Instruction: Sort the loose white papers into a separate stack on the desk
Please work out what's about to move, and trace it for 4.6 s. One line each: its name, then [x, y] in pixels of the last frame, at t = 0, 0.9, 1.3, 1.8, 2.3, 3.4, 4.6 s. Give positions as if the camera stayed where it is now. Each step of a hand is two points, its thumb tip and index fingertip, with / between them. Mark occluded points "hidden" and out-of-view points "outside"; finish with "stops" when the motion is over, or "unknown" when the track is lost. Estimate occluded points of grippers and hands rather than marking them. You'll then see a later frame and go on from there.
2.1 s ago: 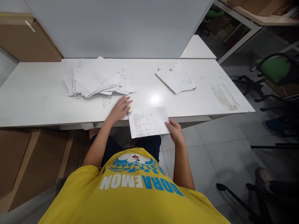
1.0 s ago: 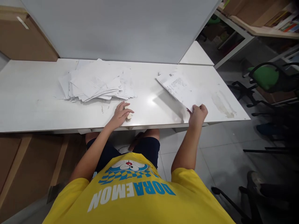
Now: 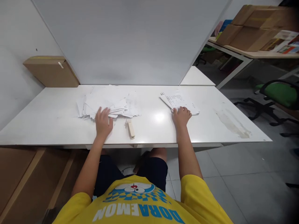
white paper sheets: hidden [103, 108] [104, 106] [102, 107] [104, 138] [166, 147] [158, 142]
left hand: [113, 119]/[112, 111] [107, 124]/[109, 117] [104, 114]/[106, 115] [93, 103]/[89, 113] [84, 133]/[92, 132] [106, 114]/[111, 109] [148, 149]/[152, 143]
right hand: [175, 110]/[179, 108] [179, 115]/[178, 115] [179, 116]/[178, 115] [178, 115]/[177, 114] [127, 145]/[115, 144] [165, 152]/[168, 145] [175, 152]/[167, 142]

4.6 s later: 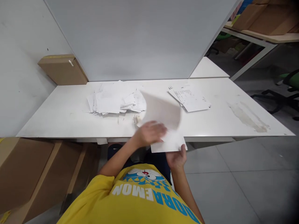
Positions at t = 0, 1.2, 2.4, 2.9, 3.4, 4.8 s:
white paper sheets: [167, 134] [184, 123] [181, 127] [165, 149] [163, 144] [194, 125]
left hand: [158, 140]/[162, 135] [160, 121]/[160, 122] [159, 123]/[159, 121] [148, 142]/[142, 134] [145, 139]/[140, 130] [135, 135]/[145, 126]
right hand: [185, 144]/[176, 135] [197, 130]/[203, 121] [190, 130]/[191, 125] [184, 149]/[181, 143] [180, 144]/[178, 137] [211, 130]/[213, 123]

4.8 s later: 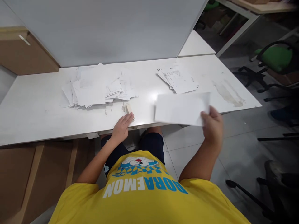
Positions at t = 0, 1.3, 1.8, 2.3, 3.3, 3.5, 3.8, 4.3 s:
white paper sheets: [182, 109] [178, 80] stops
white paper sheets: hidden [94, 91] [94, 91] [94, 91] [158, 95] [164, 104] [163, 106] [170, 110]

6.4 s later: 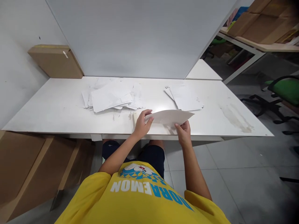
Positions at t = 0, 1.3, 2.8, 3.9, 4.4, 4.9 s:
white paper sheets: [168, 118] [156, 138] hidden [186, 97] stops
white paper sheets: [110, 97] [110, 97] [110, 97] [111, 96] [116, 100] [150, 115]
left hand: [153, 117]/[152, 111] [140, 122]/[142, 117] [139, 122]/[137, 109] [105, 113]/[109, 108] [92, 108]/[94, 110] [129, 109]/[125, 116]
right hand: [174, 123]/[177, 118] [170, 141]/[175, 133] unknown

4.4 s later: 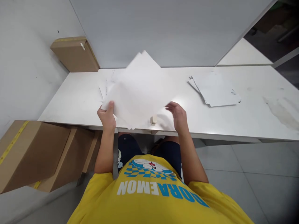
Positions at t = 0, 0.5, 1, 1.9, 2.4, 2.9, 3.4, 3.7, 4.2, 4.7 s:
white paper sheets: [138, 92] [177, 110] [206, 113] [198, 113] [186, 136] [176, 136] [174, 134] [175, 133] [176, 133] [231, 84]
left hand: [112, 101]/[114, 102] [151, 102]/[146, 110] [188, 109]/[184, 105] [178, 109]/[175, 105] [177, 149]/[175, 147] [148, 141]/[152, 139] [159, 116]/[160, 107] [159, 116]/[161, 108] [159, 115]/[160, 112] [159, 115]/[160, 111]
right hand: [178, 105]/[167, 103] [213, 110]/[192, 108] [228, 120]/[222, 113] [219, 114]/[216, 111] [216, 137]/[199, 137] [194, 135]/[191, 130] [191, 134]/[189, 130] [192, 134]/[189, 130] [196, 134]/[195, 130] [233, 90]/[245, 91]

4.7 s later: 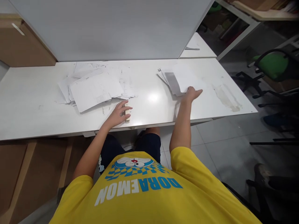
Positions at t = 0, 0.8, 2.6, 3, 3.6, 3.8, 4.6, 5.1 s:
white paper sheets: [188, 78] [179, 82] stops
white paper sheets: [94, 91] [93, 95] [109, 114] [145, 125] [174, 115] [174, 111] [166, 109] [166, 112]
left hand: [131, 114]/[132, 110] [97, 106]/[101, 102] [107, 127]/[106, 127] [132, 133]/[134, 135] [154, 119]/[139, 103] [150, 110]/[146, 101] [145, 110]/[140, 101] [146, 110]/[141, 101]
right hand: [190, 84]/[197, 84] [180, 100]/[185, 97] [106, 85]/[112, 90] [170, 125]/[151, 122] [180, 117]/[182, 114] [176, 111]/[176, 109] [180, 108]/[179, 106] [184, 108]/[183, 108]

